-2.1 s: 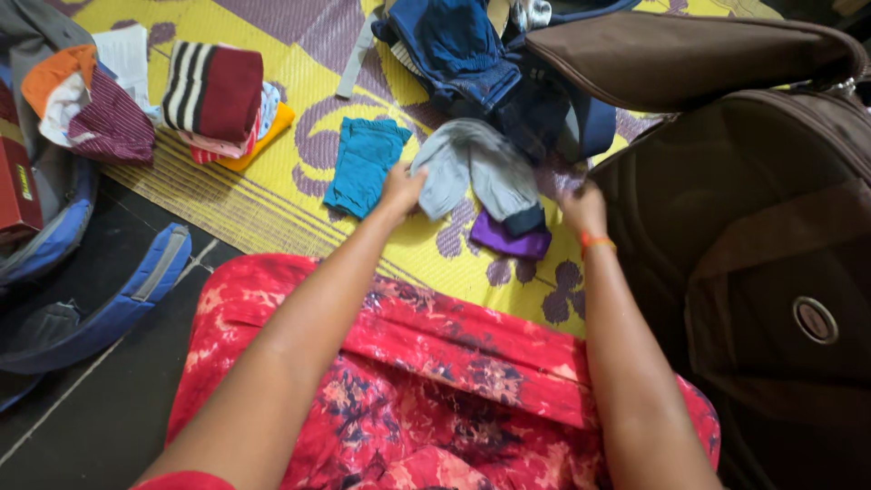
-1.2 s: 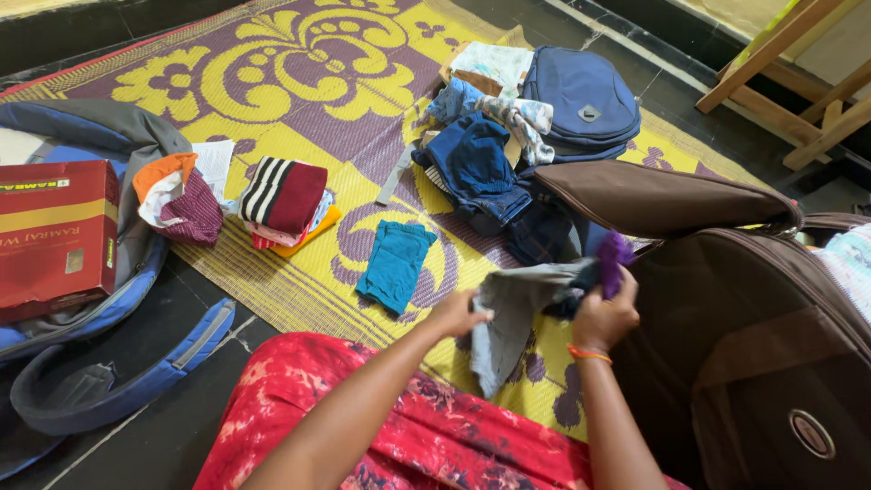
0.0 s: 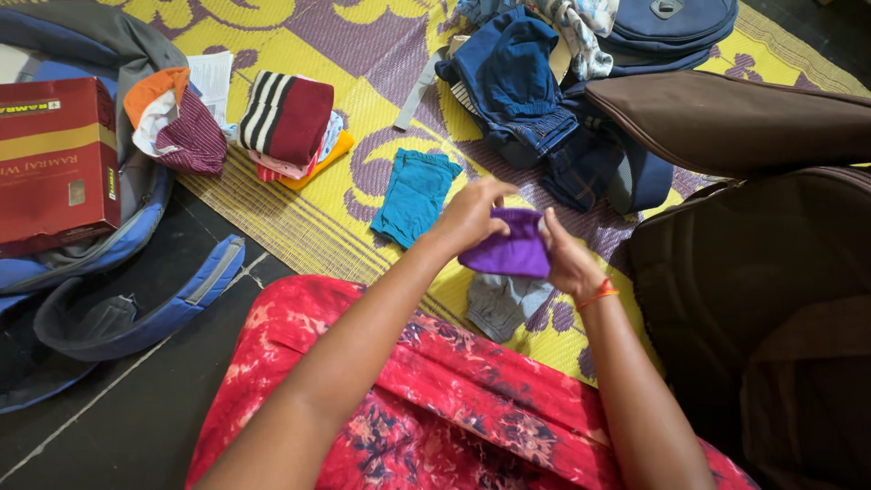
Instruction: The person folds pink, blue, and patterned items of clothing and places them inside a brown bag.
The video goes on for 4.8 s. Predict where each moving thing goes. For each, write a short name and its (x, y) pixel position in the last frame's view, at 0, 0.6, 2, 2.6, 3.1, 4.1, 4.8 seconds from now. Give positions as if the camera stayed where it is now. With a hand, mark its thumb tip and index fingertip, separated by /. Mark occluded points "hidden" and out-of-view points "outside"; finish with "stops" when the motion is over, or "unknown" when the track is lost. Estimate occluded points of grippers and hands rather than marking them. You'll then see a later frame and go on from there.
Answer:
purple folded shorts: (509, 245) (424, 176) (382, 148) stops
teal folded shorts: (415, 196) (411, 239) (361, 203) stops
grey pants with dark cuffs: (505, 302) (505, 302) (511, 274) (525, 223) (490, 212) (480, 201) (487, 207)
left hand: (506, 227)/(511, 187) (407, 241)/(429, 232) (471, 244)/(455, 237) (450, 203)/(441, 200) (418, 165)/(406, 158) (379, 172)/(372, 170) (396, 167)/(383, 167)
right hand: (549, 213)/(522, 218) (446, 161)/(451, 135) (510, 216)/(533, 213) (649, 208)/(663, 203) (454, 275)/(462, 249) (576, 219)/(598, 206) (594, 229)/(611, 228)

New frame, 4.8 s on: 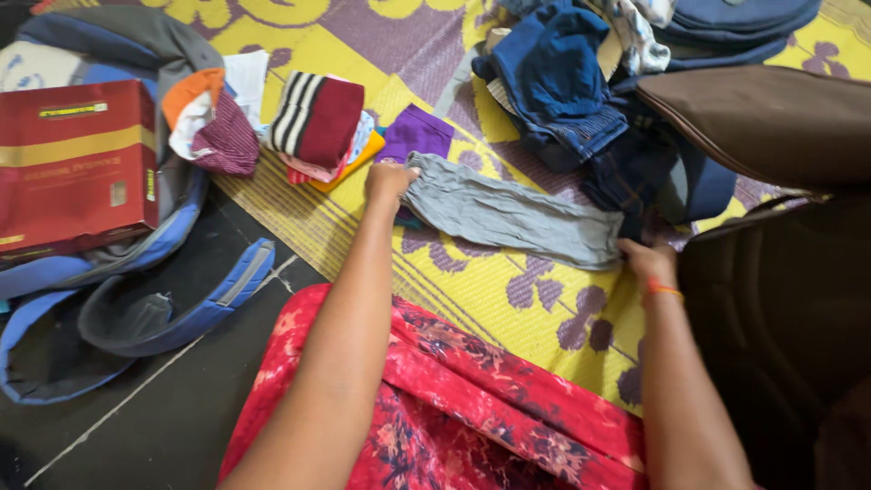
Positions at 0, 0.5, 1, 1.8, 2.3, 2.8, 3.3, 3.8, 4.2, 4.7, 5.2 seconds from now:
grey pants with dark cuffs: (512, 215) (540, 212) (519, 214) (524, 228) (527, 230) (525, 242) stops
blue pants with pink cuffs: (550, 65) (550, 65) (550, 65) (550, 65) (550, 65) (550, 65) (519, 37) (484, 92) (495, 150) (512, 127) (579, 147)
left hand: (417, 172)/(403, 172) (465, 178)/(465, 182) (515, 184)/(513, 188) (500, 218)/(507, 194) (505, 244)/(499, 191) (494, 208)/(465, 175) (482, 192)/(459, 158) (489, 139)/(478, 126) (473, 129)/(484, 126) (480, 103)/(510, 105) (483, 113)/(501, 90)
right hand: (627, 238)/(646, 236) (634, 185)/(659, 155) (566, 203)/(581, 180) (519, 219)/(530, 184) (563, 230)/(598, 210) (580, 140)/(598, 128) (531, 97)/(559, 86) (546, 133)/(546, 115) (578, 197)/(576, 173) (535, 198)/(563, 150) (715, 176)/(733, 178)

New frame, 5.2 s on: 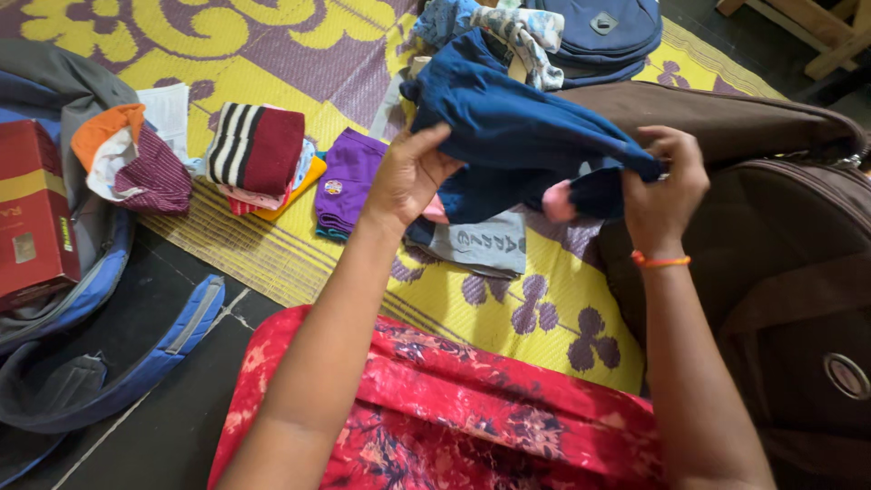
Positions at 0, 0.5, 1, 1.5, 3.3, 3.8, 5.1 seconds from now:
blue pants with pink cuffs: (517, 136) (469, 222) (466, 229) (479, 224) (475, 121) (484, 230) (487, 236)
left hand: (432, 120)/(446, 100) (408, 233)/(390, 204) (407, 229)/(420, 196) (428, 192)/(425, 179) unknown
right hand: (625, 160)/(637, 159) (494, 268)/(506, 250) (487, 273)/(493, 262) (516, 229)/(521, 216) (493, 245)/(487, 237) (601, 251)/(593, 243) (600, 253)/(607, 259)

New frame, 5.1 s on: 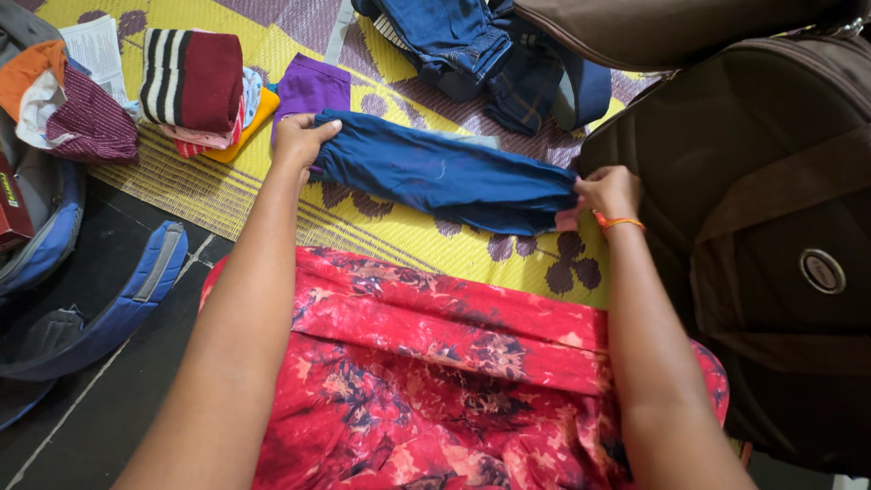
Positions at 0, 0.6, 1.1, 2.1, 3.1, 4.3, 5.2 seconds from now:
blue pants with pink cuffs: (442, 174) (441, 186) (434, 183) (430, 171) (442, 178) (440, 173) (385, 53)
left hand: (339, 125)/(336, 120) (340, 123)/(341, 128) (417, 121)/(434, 151) (396, 135)/(413, 143) (396, 164)/(392, 157) (408, 168)/(366, 152) (278, 50)/(313, 67)
right hand: (572, 186)/(580, 192) (566, 199)/(566, 190) (473, 141)/(453, 138) (455, 168)/(453, 172) (486, 178)/(490, 152) (478, 165)/(501, 156) (444, 54)/(432, 55)

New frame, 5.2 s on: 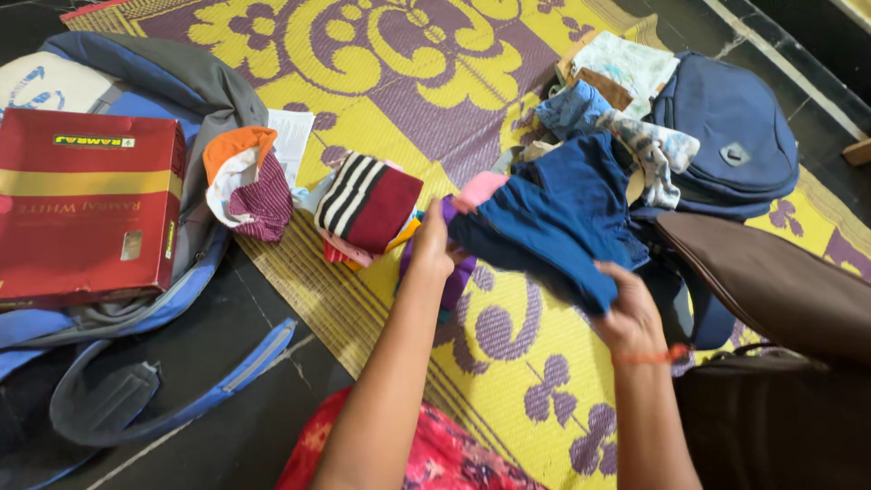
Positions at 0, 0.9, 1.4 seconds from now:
blue pants with pink cuffs: (533, 238) (443, 150) (443, 150)
blue denim shorts: (588, 184) (588, 184) (569, 187)
left hand: (440, 200)/(457, 216) (448, 218)/(450, 225) (464, 227)/(467, 233)
right hand: (592, 264)/(576, 255) (510, 184)/(533, 163) (571, 218)/(568, 208)

